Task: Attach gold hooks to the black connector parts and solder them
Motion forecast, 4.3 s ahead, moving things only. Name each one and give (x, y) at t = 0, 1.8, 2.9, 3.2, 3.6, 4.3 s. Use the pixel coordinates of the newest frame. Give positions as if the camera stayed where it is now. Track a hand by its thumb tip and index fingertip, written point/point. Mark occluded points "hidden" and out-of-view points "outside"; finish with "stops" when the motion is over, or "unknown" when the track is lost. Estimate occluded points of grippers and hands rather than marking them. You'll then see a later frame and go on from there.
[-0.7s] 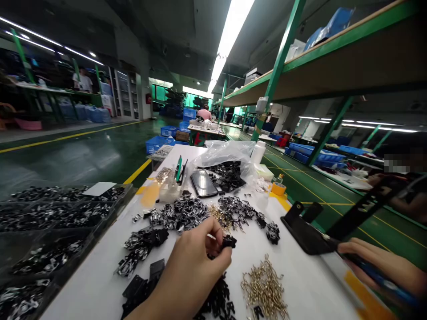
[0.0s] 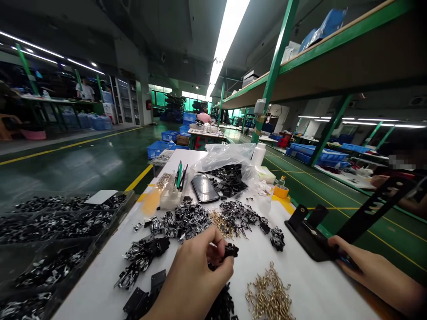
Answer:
black connector with metal contacts: (231, 251) (237, 258) (240, 252) (239, 251) (224, 234) (225, 237)
left hand: (228, 257)/(221, 261) (231, 263)/(225, 275) (249, 257)/(243, 242) (247, 254)/(246, 241) (226, 230)/(226, 229) (229, 230)/(227, 230)
right hand: (336, 259)/(325, 248) (243, 269)/(237, 261) (259, 263)/(251, 255) (258, 257)/(251, 253) (246, 271)/(241, 279) (242, 278)/(239, 289)

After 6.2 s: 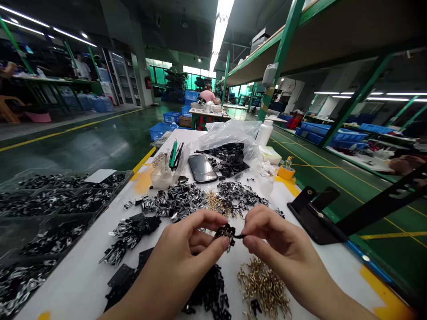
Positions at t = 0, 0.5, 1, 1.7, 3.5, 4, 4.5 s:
black connector with metal contacts: (225, 234) (228, 241) (228, 245) (228, 246) (221, 245) (224, 247) (222, 249)
left hand: (233, 238)/(229, 229) (230, 249)/(234, 235) (231, 250)/(237, 244) (234, 252)/(239, 244) (218, 255)/(235, 243) unknown
right hand: (245, 238)/(247, 241) (238, 240)/(242, 245) (240, 242)/(247, 245) (239, 246)/(242, 250) (234, 245)/(236, 246) (234, 256)/(241, 248) (317, 223)/(308, 218)

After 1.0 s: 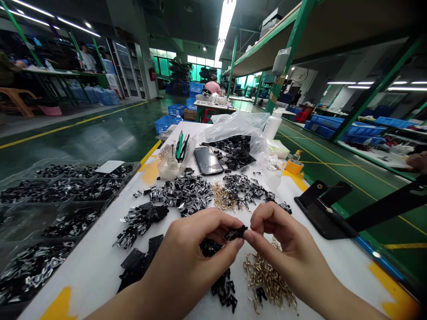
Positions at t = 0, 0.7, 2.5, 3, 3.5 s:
left hand: (238, 239)/(244, 233) (241, 241)/(246, 234) (225, 243)/(242, 233) unknown
right hand: (247, 232)/(253, 235) (246, 235)/(249, 239) (242, 235)/(243, 236) (242, 245)/(247, 238) (329, 215)/(319, 210)

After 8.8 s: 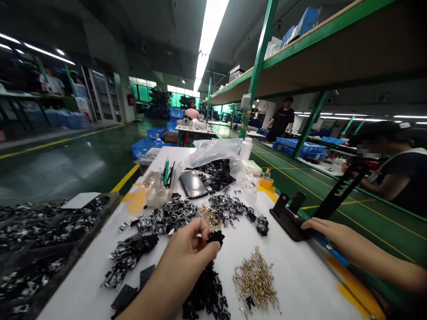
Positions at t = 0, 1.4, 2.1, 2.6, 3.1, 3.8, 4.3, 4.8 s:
blue-handled soldering iron: (318, 237) (307, 231) stops
black connector with metal contacts: (216, 237) (225, 246) (204, 227) hidden hidden hidden hidden hidden
left hand: (219, 244)/(203, 246) (215, 258)/(224, 251) (200, 232)/(208, 218) (140, 238)/(145, 241) (176, 232)/(180, 230) (190, 245)/(198, 248) (190, 249)/(204, 243) (190, 247)/(204, 244)
right hand: (319, 233)/(301, 230) (241, 254)/(235, 244) (234, 257)/(225, 232) (234, 260)/(222, 234) (231, 256)/(219, 235) (231, 261)/(216, 241) stops

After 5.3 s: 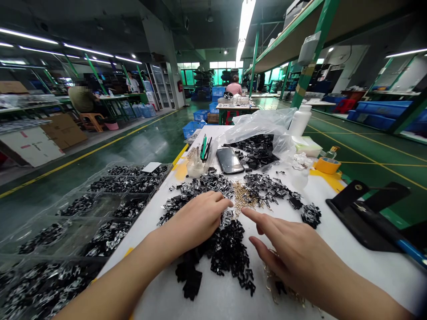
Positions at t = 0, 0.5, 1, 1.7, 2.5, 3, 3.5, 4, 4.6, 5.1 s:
left hand: (216, 212)/(233, 210) (218, 214)/(235, 214) (223, 209)/(232, 211) (222, 208)/(236, 204) (232, 213)/(251, 202) (242, 225)/(265, 206) (244, 232)/(261, 203) (229, 215)/(237, 203) (223, 208)/(230, 202) (215, 206)/(226, 203)
right hand: (257, 239)/(243, 216) (256, 239)/(242, 215) (256, 241)/(242, 216) (256, 241)/(242, 217) (259, 232)/(249, 213) (260, 232)/(247, 216) (263, 232)/(247, 223) (270, 234)/(240, 213) (263, 236)/(244, 226) (262, 237)/(244, 229)

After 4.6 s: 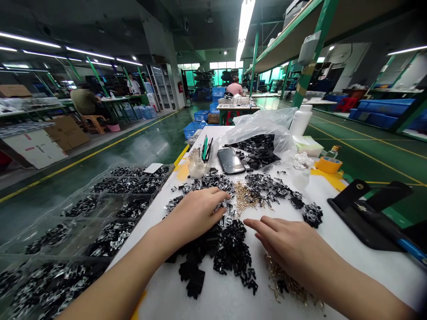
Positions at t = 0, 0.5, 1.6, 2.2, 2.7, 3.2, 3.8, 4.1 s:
black connector with metal contacts: hidden hidden hidden (240, 205) (231, 194) (238, 209) (244, 214) (244, 213)
left hand: (225, 208)/(232, 202) (217, 206)/(228, 203) (209, 211)/(213, 217) (246, 207)/(242, 208) (239, 198)/(235, 198) (251, 212)/(253, 212) (244, 203)/(260, 203) (244, 203)/(259, 205)
right hand: (265, 235)/(246, 225) (263, 237)/(245, 228) (267, 227)/(254, 219) (281, 207)/(278, 214) (276, 209)/(275, 215) (264, 219)/(259, 222) (264, 213)/(261, 214) (263, 214)/(263, 213)

